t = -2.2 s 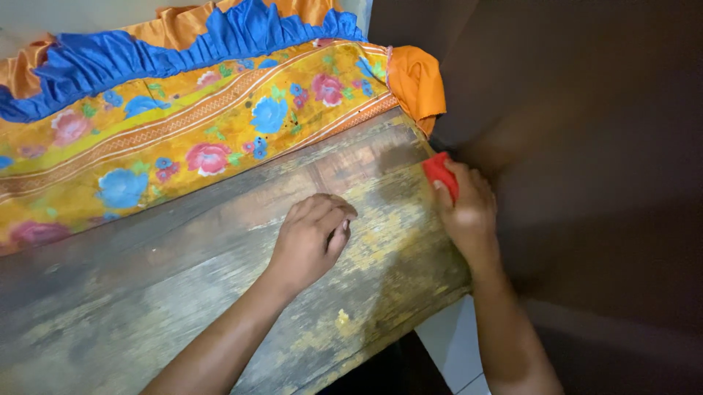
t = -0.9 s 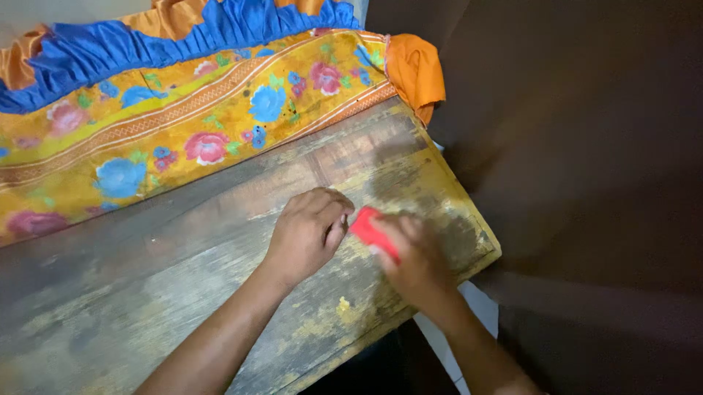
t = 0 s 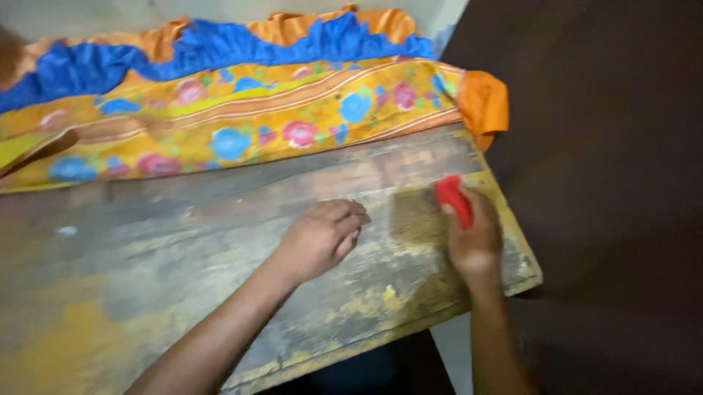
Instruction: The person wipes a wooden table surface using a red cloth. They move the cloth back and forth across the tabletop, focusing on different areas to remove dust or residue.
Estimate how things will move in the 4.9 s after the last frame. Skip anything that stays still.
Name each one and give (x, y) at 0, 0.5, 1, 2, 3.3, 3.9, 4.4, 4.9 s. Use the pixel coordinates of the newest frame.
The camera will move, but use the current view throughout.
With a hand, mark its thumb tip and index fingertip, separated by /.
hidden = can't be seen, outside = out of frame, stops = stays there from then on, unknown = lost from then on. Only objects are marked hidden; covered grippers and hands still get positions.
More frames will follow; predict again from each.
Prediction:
red cloth: (453, 200) (266, 240) (217, 242) (231, 257) (328, 242) (312, 237) (367, 239) (281, 241)
left hand: (359, 232)/(364, 226) (208, 251)/(216, 240) (157, 254)/(172, 241) (173, 257)/(183, 251) (229, 262)/(234, 260) (222, 256)/(232, 246) (201, 246)/(219, 233) (206, 241)/(206, 240)
right hand: (448, 206)/(461, 186) (274, 257)/(268, 228) (220, 261)/(225, 237) (237, 278)/(234, 248) (328, 256)/(331, 226) (311, 253)/(316, 227) (365, 250)/(374, 225) (281, 253)/(287, 226)

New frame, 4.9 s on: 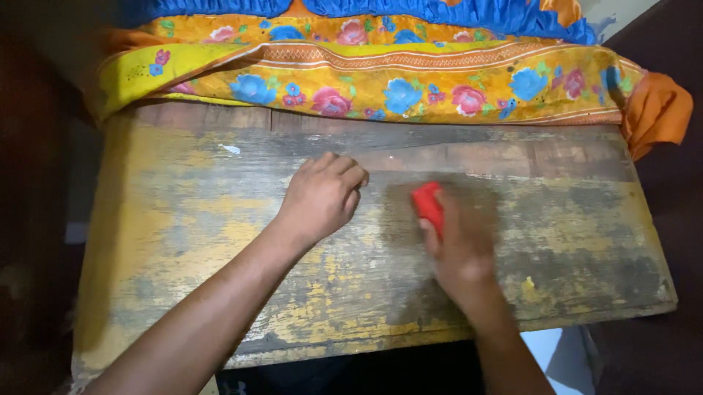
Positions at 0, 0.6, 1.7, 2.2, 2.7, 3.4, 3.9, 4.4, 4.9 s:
red cloth: (428, 206) (526, 227) (387, 214) (235, 221) (286, 219) (126, 216) (285, 227) (105, 229) (291, 235)
left hand: (356, 189)/(355, 188) (362, 203)/(362, 200) (238, 247)/(240, 205) (184, 255)/(180, 217) (140, 253)/(143, 224) (75, 269)/(90, 251) (89, 297)/(108, 272) (64, 297)/(82, 274) (67, 299)/(88, 280)
right hand: (424, 218)/(440, 192) (518, 237)/(537, 216) (387, 232)/(389, 202) (251, 245)/(239, 214) (296, 240)/(289, 207) (147, 237)/(130, 206) (294, 247)/(284, 214) (128, 248)/(113, 220) (301, 256)/(291, 224)

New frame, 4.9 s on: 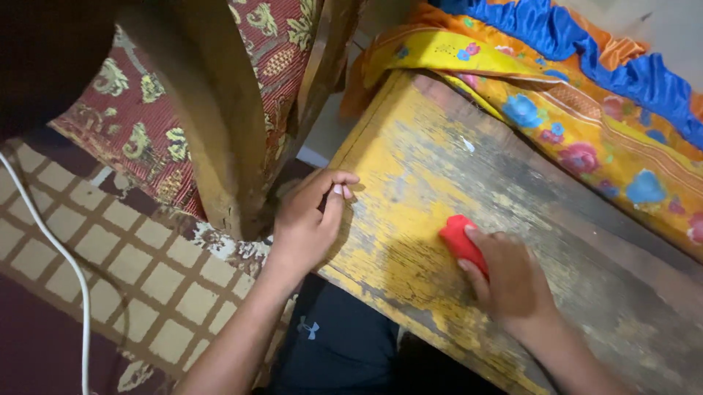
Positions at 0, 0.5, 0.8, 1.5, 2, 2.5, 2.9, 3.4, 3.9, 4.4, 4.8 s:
red cloth: (462, 242) (355, 169) (380, 190) (374, 208) (372, 206) (409, 254) (329, 196) (445, 283) (336, 231) (366, 242) (413, 285)
left hand: (335, 188)/(357, 184) (329, 180)/(348, 175) (324, 184)/(342, 178) (326, 183)/(343, 179) (320, 199)/(338, 193) (307, 241)/(322, 241) (315, 242)/(322, 254) (315, 248)/(322, 257) (298, 247)/(305, 243) (306, 262)/(313, 260) (300, 258)/(309, 255)
right hand: (461, 264)/(469, 234) (355, 194)/(359, 161) (384, 218)/(385, 183) (376, 235)/(378, 205) (374, 229)/(372, 194) (409, 275)/(413, 261) (335, 221)/(333, 193) (442, 308)/(446, 275) (339, 255)/(333, 226) (369, 266)/(366, 233) (415, 306)/(414, 278)

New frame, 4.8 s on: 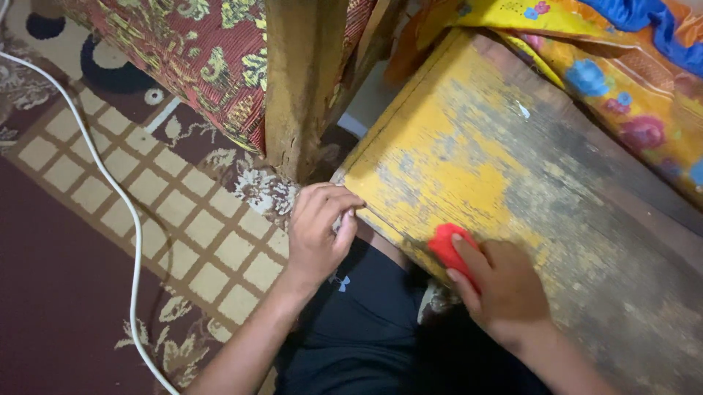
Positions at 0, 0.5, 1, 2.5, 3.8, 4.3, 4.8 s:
red cloth: (454, 250) (352, 180) (486, 258) (474, 227) (451, 182) (418, 152) (501, 210)
left hand: (350, 206)/(359, 204) (320, 203)/(332, 188) (412, 216)/(429, 212) (384, 185)/(395, 170) (388, 155)/(400, 149) (404, 165)/(413, 160) (410, 155)/(416, 158)
right hand: (453, 271)/(456, 243) (352, 209)/(354, 179) (482, 285)/(487, 252) (468, 254)/(476, 225) (448, 207)/(454, 179) (417, 177)/(417, 146) (497, 231)/(503, 198)

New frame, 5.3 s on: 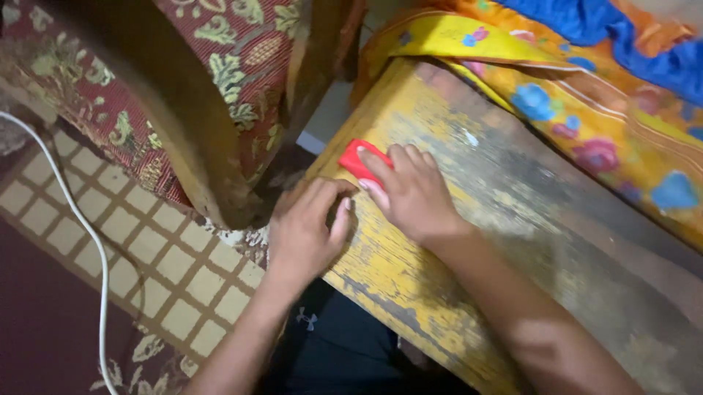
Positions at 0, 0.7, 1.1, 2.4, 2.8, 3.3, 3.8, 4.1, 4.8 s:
red cloth: (365, 161) (584, 328) (575, 319) outside outside outside outside outside outside
left hand: (347, 204)/(355, 194) (474, 260)/(498, 242) (507, 277)/(534, 267) outside (628, 392)/(647, 392) outside outside (661, 384)/(652, 377) (657, 394)/(651, 391)
right hand: (365, 186)/(361, 157) (567, 345)/(585, 316) (559, 334)/(588, 311) outside outside outside outside outside outside

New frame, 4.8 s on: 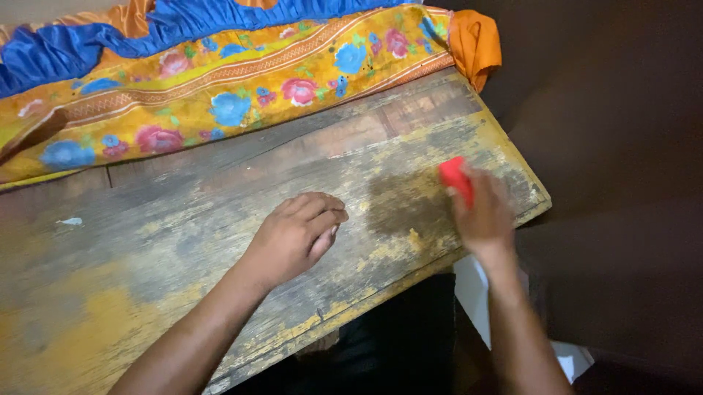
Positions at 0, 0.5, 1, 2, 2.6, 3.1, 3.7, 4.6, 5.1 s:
red cloth: (456, 180) (429, 197) (402, 209) (377, 215) (483, 169) (379, 234) (489, 185) (491, 184) (441, 194)
left hand: (338, 226)/(341, 224) (337, 230)/(340, 228) (338, 230)/(341, 229) (341, 232)/(339, 232) (337, 226)/(340, 226) (348, 232)/(354, 226) (347, 234)/(352, 228) (354, 244)/(356, 238) (352, 234)/(353, 231)
right hand: (452, 188)/(460, 168) (423, 210)/(434, 185) (400, 224)/(409, 200) (376, 233)/(378, 202) (475, 180)/(487, 158) (377, 255)/(377, 222) (481, 194)/(495, 172) (480, 191)/(496, 173) (438, 210)/(446, 186)

